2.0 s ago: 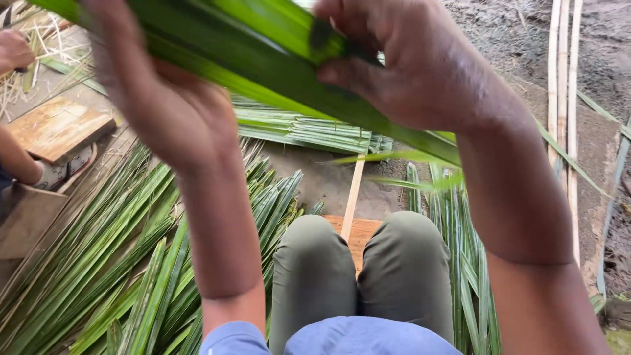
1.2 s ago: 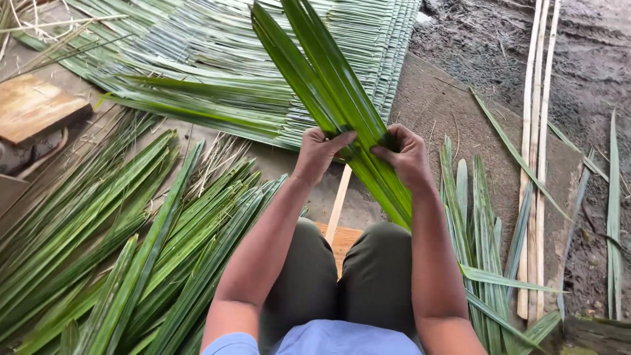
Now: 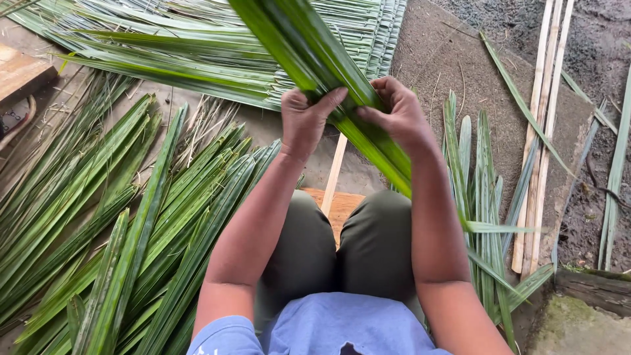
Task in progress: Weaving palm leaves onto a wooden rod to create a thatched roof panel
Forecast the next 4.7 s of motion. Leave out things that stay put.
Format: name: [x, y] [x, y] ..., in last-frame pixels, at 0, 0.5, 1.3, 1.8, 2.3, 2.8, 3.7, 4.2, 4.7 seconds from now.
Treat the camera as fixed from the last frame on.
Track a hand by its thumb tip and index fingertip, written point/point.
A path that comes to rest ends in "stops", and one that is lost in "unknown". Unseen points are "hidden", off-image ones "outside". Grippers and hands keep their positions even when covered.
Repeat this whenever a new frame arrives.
pair of green palm leaves: [350, 110] [376, 160] [356, 154] [355, 146] [355, 146] [355, 148] [352, 146] [352, 147] [343, 147]
left hand: [349, 90]/[340, 82] [311, 144]/[304, 148] [326, 153]/[320, 156] [330, 137]/[323, 139] [332, 136]/[322, 134] [331, 138]/[321, 136] [330, 138]/[324, 140] [333, 137]/[324, 137] [333, 138]/[326, 141]
right hand: [351, 115]/[361, 97] [348, 152]/[348, 143] [360, 145]/[353, 137] [360, 145]/[352, 136] [361, 145]/[355, 138] [359, 148]/[357, 143] [360, 144]/[361, 132] [350, 152]/[357, 146] [338, 140]/[348, 146]

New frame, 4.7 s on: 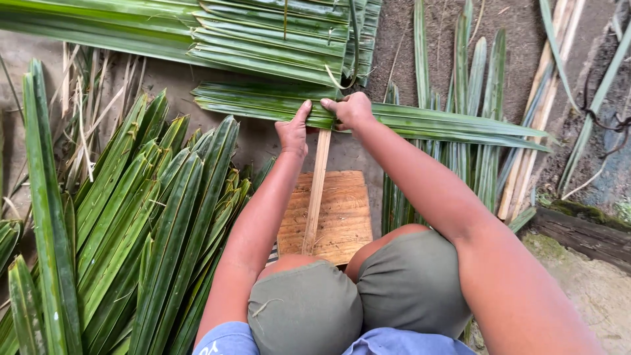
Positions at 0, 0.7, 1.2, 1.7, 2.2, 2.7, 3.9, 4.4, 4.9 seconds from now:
pair of green palm leaves: [330, 110] [304, 106] [270, 95] [251, 92] [263, 97] [260, 96] [262, 93] [262, 86] [261, 84]
thatch panel on wooden rod: [271, 37] [271, 37] [271, 37] [271, 37] [271, 37] [290, 34] [287, 34] stops
left hand: [316, 100]/[304, 102] [298, 114]/[332, 114] [163, 63]/[135, 74] [300, 113]/[296, 111] [334, 91]/[308, 103] [324, 96]/[306, 102] [328, 89]/[310, 99] [330, 83]/[310, 94] [318, 92]/[305, 104]
right hand: [323, 101]/[335, 105] [326, 99]/[329, 94] [343, 93]/[344, 89] [340, 93]/[341, 89] [342, 99]/[341, 94] [349, 81]/[357, 79] [356, 94]/[347, 97] [352, 86]/[343, 94] [343, 116]/[344, 111]

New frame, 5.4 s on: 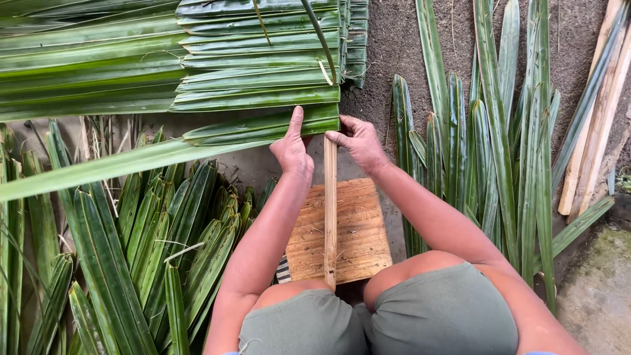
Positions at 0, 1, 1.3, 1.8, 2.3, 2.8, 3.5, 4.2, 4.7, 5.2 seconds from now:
pair of green palm leaves: [237, 114] [235, 114] [237, 113] [234, 111] [234, 106] [230, 109] [220, 107] [213, 112] [211, 105] [208, 106]
thatch panel on wooden rod: [256, 44] [253, 46] [256, 47] [255, 49] [256, 49] [255, 50] [248, 51] [244, 54] [243, 52] [236, 59]
thin stitching strip: [320, 35] [320, 35] [320, 35] [320, 35] [320, 35] [320, 35] [320, 35] [320, 35] [320, 35] [310, 54]
left hand: [298, 112]/[290, 128] [295, 118]/[288, 130] [296, 116]/[290, 131] [296, 116]/[291, 123] [300, 109]/[289, 122] [301, 102]/[292, 107] [298, 89]/[287, 97] [295, 92]/[291, 97] [291, 83]/[286, 92] [290, 86]/[282, 89]
right hand: [321, 131]/[324, 113] [331, 128]/[326, 113] [332, 125]/[330, 125] [334, 114]/[331, 116] [349, 84]/[339, 93] [316, 80]/[320, 82] [316, 74]/[317, 85] [303, 84]/[309, 83] [320, 76]/[327, 88] [246, 50]/[245, 46]

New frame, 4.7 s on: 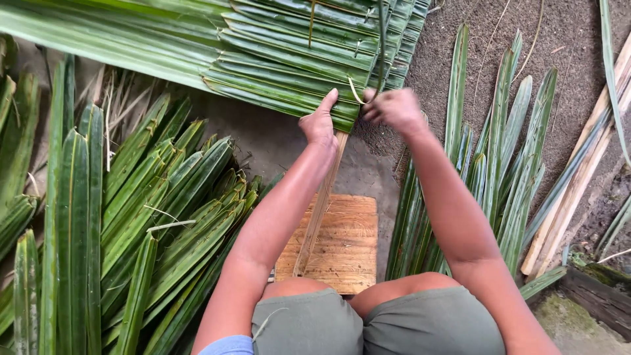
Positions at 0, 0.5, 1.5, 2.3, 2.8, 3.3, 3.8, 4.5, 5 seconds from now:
pair of green palm leaves: [251, 85] [248, 84] [254, 80] [250, 79] [256, 77] [265, 76] [245, 72] [257, 79] [257, 78]
thatch panel on wooden rod: [296, 44] [286, 49] [295, 47] [295, 46] [300, 42] [309, 46] [290, 42] [297, 48] [296, 48]
thin stitching strip: [382, 44] [385, 66] [409, 188] [323, 183] [318, 144] [293, 148] [281, 135] [298, 144] [301, 146]
left hand: [337, 87]/[325, 94] [335, 89]/[323, 90] [335, 85]/[329, 89] [335, 86]/[327, 102] [341, 81]/[329, 90] [349, 72]/[331, 93] [326, 83]/[303, 101] [334, 82]/[324, 103] [335, 77]/[325, 96]
right hand: [365, 89]/[367, 102] [304, 44]/[306, 40] [352, 81]/[353, 83] [345, 83]/[348, 83] [374, 91]/[370, 92] [341, 91]/[345, 88] [330, 122]/[329, 130] [336, 104]/[340, 106] [330, 103]/[332, 106]

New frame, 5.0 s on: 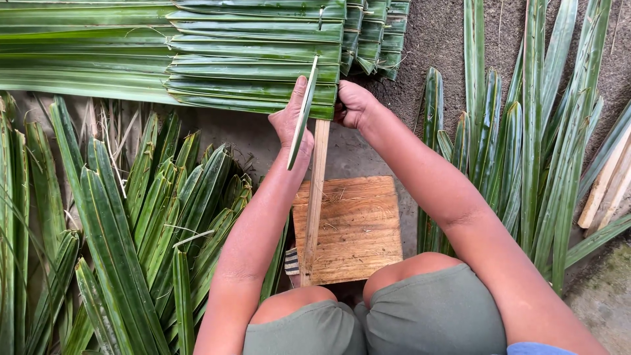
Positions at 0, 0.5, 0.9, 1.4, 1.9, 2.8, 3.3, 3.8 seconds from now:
pair of green palm leaves: [222, 87] [224, 85] [220, 85] [220, 78] [213, 79] [209, 80] [217, 80] [222, 81]
thatch panel on wooden rod: [256, 41] [259, 39] [255, 41] [253, 24] [245, 8] [244, 8] [249, 10] [260, 18]
thin stitching strip: [297, 140] [298, 141] [301, 154] [297, 124] [369, 151] [310, 89] [287, 87] [263, 62]
left hand: [307, 64]/[303, 87] [308, 61]/[305, 84] [307, 70]/[305, 85] [314, 69]/[310, 82] [289, 70]/[295, 89] [280, 64]/[274, 94] [294, 73]/[298, 90] [318, 68]/[312, 83]
right hand: [318, 87]/[321, 89] [323, 90]/[328, 93] [339, 92]/[341, 92] [293, 156]/[292, 157] outside [252, 67]/[258, 66] [307, 82]/[289, 71] [298, 101]/[306, 122]

